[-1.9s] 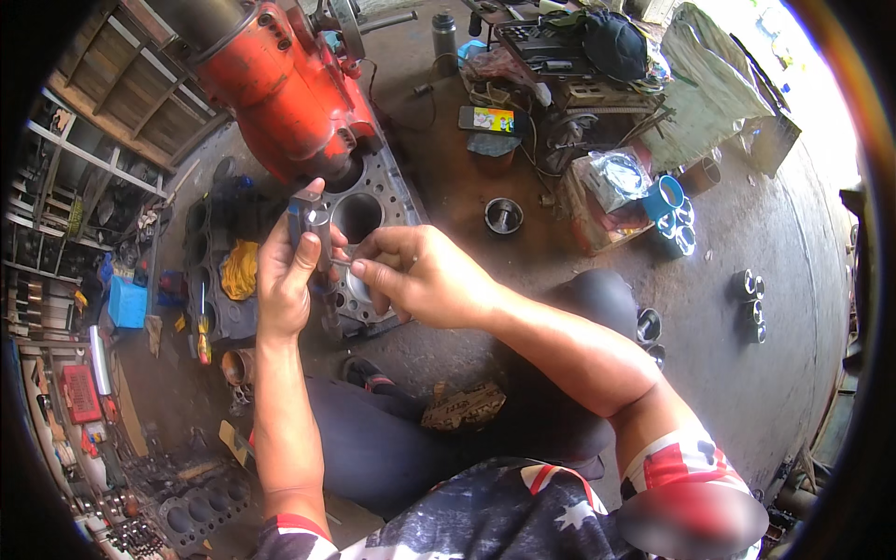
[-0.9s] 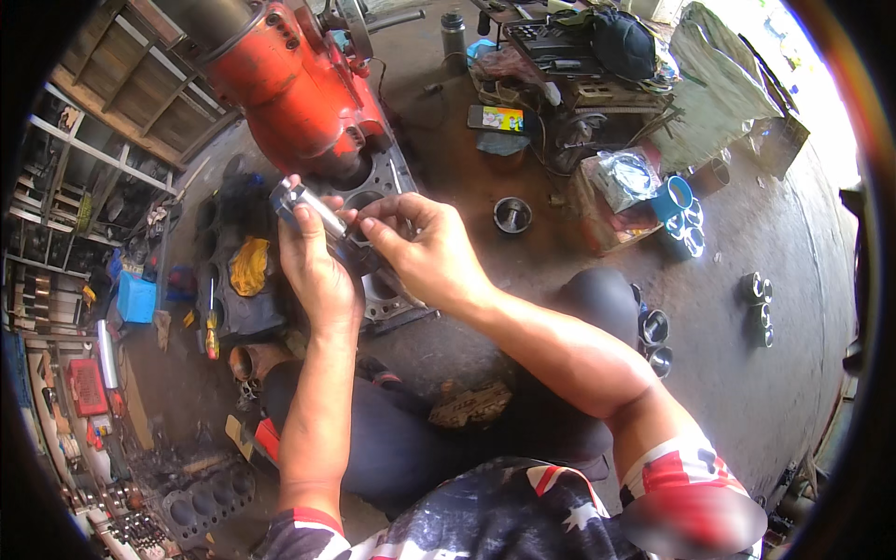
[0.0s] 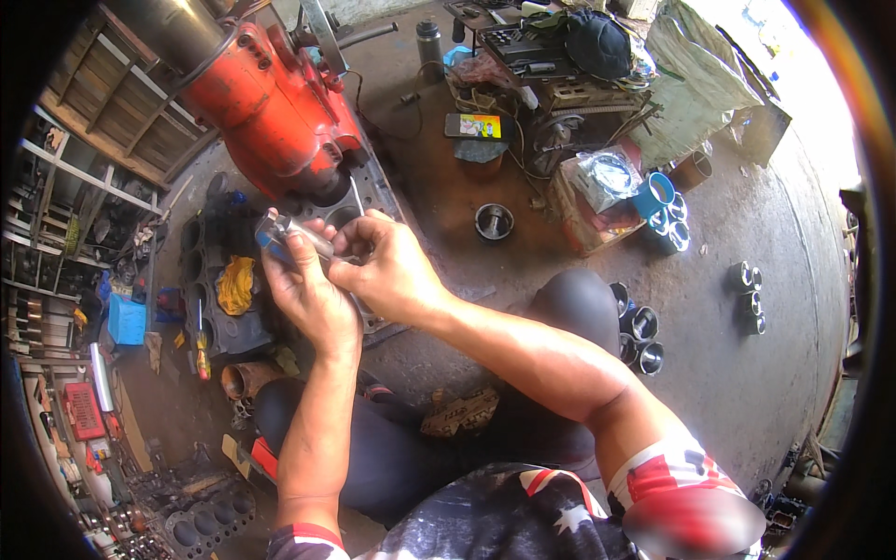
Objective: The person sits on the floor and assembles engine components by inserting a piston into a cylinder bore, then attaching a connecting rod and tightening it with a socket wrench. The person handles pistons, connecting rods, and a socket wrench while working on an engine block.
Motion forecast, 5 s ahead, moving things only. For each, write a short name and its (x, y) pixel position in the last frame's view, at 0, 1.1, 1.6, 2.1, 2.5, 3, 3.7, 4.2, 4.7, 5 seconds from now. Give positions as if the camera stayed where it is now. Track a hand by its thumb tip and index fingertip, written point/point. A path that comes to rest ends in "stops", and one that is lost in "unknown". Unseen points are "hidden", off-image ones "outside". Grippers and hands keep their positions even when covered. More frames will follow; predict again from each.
steel micrometer setting gauge: (304, 246) (307, 246) (309, 246) (310, 245) (311, 244) (311, 242) (325, 244) (316, 245) (321, 247) (319, 264)
thin metal hex key: (358, 202) (363, 203) (365, 203) (367, 202) (366, 203) (367, 204) (377, 206) (372, 207) (369, 207) (372, 199)
left hand: (289, 235)/(285, 215) (295, 234)/(297, 221) (297, 233)/(297, 217) (299, 232)/(292, 211) (300, 233)/(297, 214) (302, 233)/(300, 216) (316, 231)/(319, 225) (311, 233)/(311, 221) (303, 230)/(300, 210) (266, 231)/(285, 202)
right hand: (337, 268)/(345, 255) (339, 268)/(348, 254) (341, 269)/(350, 258) (344, 268)/(352, 257) (343, 270)/(353, 258) (343, 267)/(352, 256) (355, 266)/(363, 254) (349, 268)/(357, 257) (343, 269)/(352, 254) (343, 277)/(351, 250)

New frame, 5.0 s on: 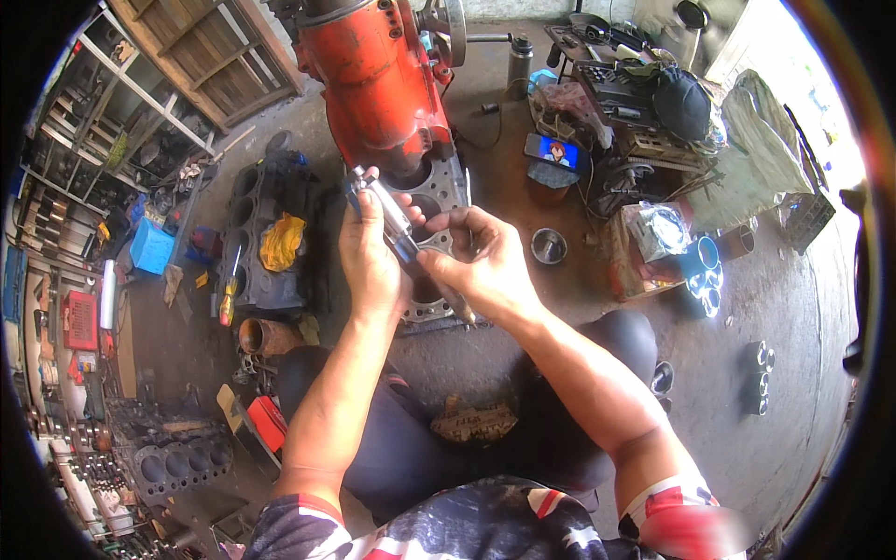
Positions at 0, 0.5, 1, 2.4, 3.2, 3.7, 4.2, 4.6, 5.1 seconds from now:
steel micrometer setting gauge: (400, 241) (403, 224) (405, 224) (406, 227) (407, 250) (343, 243) (340, 246) stops
thin metal hex key: (469, 193) (461, 200) (460, 200) (457, 207) (464, 212) (423, 263) (401, 284) stops
left hand: (357, 193)/(377, 171) (389, 204)/(388, 183) (391, 206)/(388, 179) (391, 212)/(386, 183) (343, 193)/(372, 173) (268, 185)/(317, 153) (262, 184)/(320, 147) stops
right hand: (423, 260)/(435, 236) (423, 247)/(427, 237) (419, 252)/(430, 240) (422, 259)/(430, 250) (426, 242)/(430, 236) (402, 293)/(409, 299) (397, 317)/(406, 330) (397, 320)/(401, 344) (395, 319)/(395, 340)

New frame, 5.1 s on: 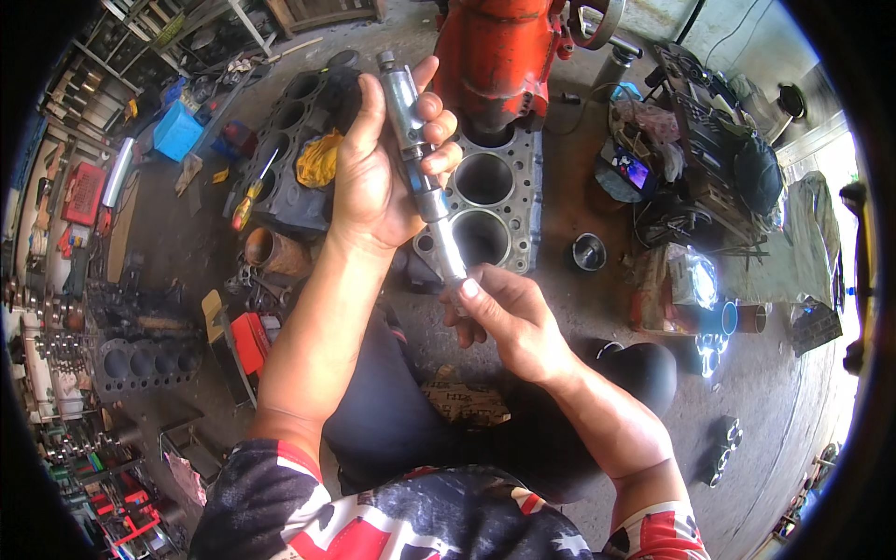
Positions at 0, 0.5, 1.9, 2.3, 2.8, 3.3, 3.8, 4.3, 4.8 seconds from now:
steel micrometer setting gauge: (424, 182) (417, 186) (498, 187) (497, 186) (496, 187) (484, 211) (481, 200) (486, 195) (488, 205)
thin metal hex key: (476, 250) (476, 253) (545, 196) (543, 197) (541, 200) (543, 202) (508, 226) (488, 243) (487, 255)
left hand: (351, 79)/(436, 62) (348, 80)/(427, 67) (502, 165)/(501, 133) (499, 160)/(502, 131) (499, 164)/(504, 134) (448, 123)/(488, 112) (465, 134)/(505, 125) (506, 217)/(504, 151) (508, 241)/(496, 155)
right hand: (463, 282)/(446, 303) (460, 270)/(457, 271) (503, 228)/(509, 226) (504, 229)/(507, 227) (501, 230)/(498, 225) (538, 219)/(526, 205) (520, 245)/(506, 240) (497, 276)/(499, 246) (502, 267)/(480, 268)

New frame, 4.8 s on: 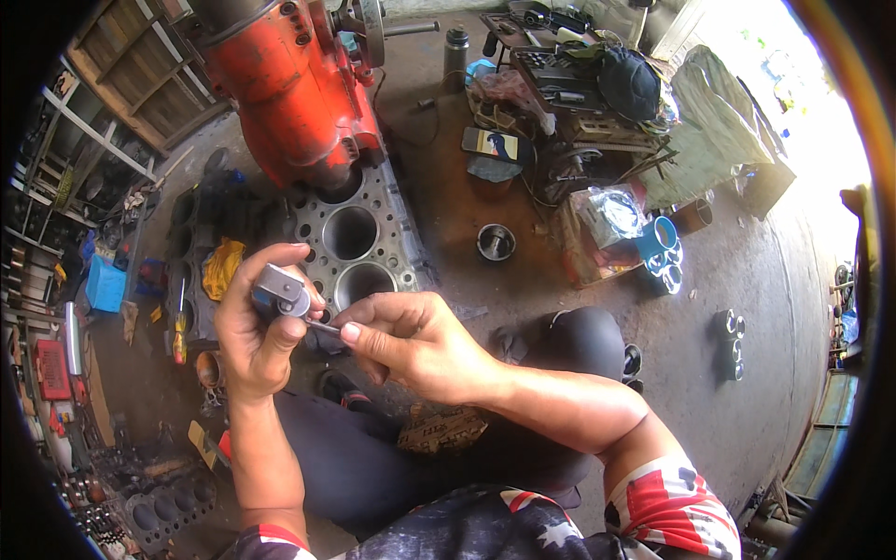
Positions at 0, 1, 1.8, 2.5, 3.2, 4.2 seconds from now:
steel micrometer setting gauge: (290, 298) (254, 291) (248, 291) (251, 290) (304, 283) (311, 275)
thin metal hex key: (330, 328) (329, 324) (326, 328) (324, 332) (347, 293) (364, 307)
left hand: (299, 331)/(294, 240) (171, 236)/(225, 185) (168, 238)/(228, 178) (171, 241)/(219, 182) (257, 246)/(290, 184) (297, 254)/(315, 198)
right hand: (344, 334)/(334, 340) (330, 362)/(340, 368) (330, 367)/(329, 383) (325, 364)/(340, 376) (356, 299)/(352, 300) (357, 310)/(353, 293)

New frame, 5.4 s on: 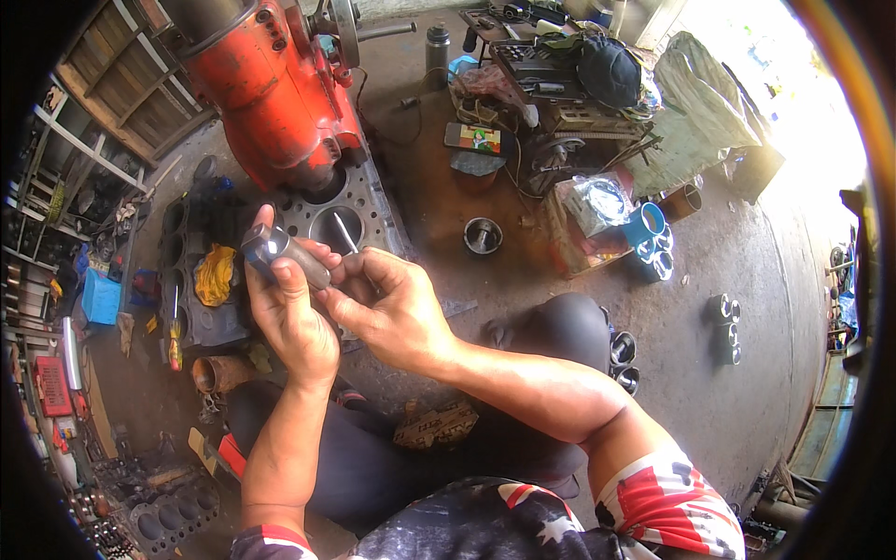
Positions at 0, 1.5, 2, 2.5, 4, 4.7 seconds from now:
steel micrometer setting gauge: (297, 263) (285, 279) (269, 311) (270, 320) (237, 286) (242, 297)
thin metal hex key: (347, 238) (324, 283) (315, 330) (315, 344) (313, 320) hidden
left hand: (272, 265)/(270, 211) (220, 243)/(266, 189) (284, 352)/(273, 234) (288, 366)/(278, 250) (159, 248)/(203, 189) (153, 249)/(204, 183)
right hand: (329, 298)/(338, 286) (336, 295)/(323, 286) (347, 345)/(324, 322) (334, 349)/(319, 334) (316, 354)/(331, 362) (331, 330)/(324, 382)

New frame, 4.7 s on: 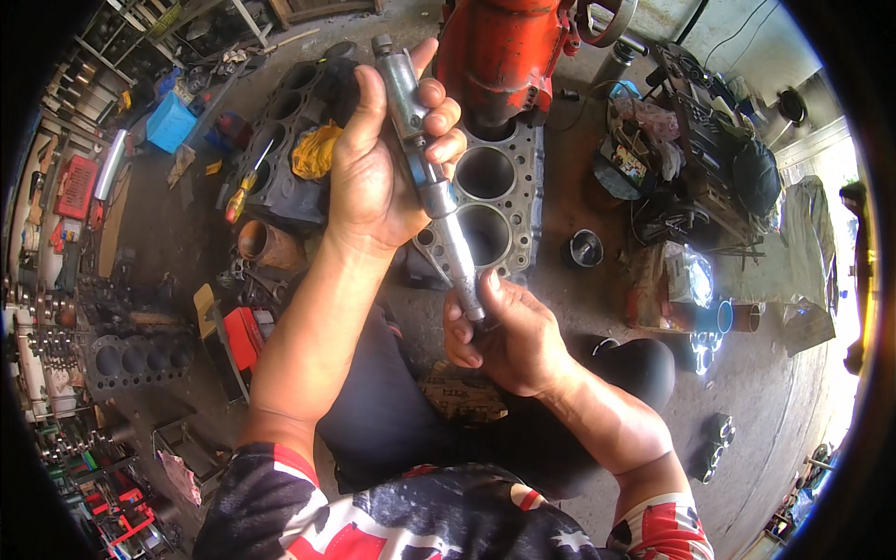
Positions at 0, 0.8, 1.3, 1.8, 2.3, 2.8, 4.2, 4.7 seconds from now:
left hand: (349, 69)/(444, 46) (345, 75)/(427, 43) stops
right hand: (496, 266)/(453, 313) (483, 273)/(454, 304) (467, 286)/(464, 303) (456, 288)/(457, 291) (480, 268)/(447, 306) (478, 267)/(438, 303) (485, 273)/(442, 309) (470, 294)/(456, 303)

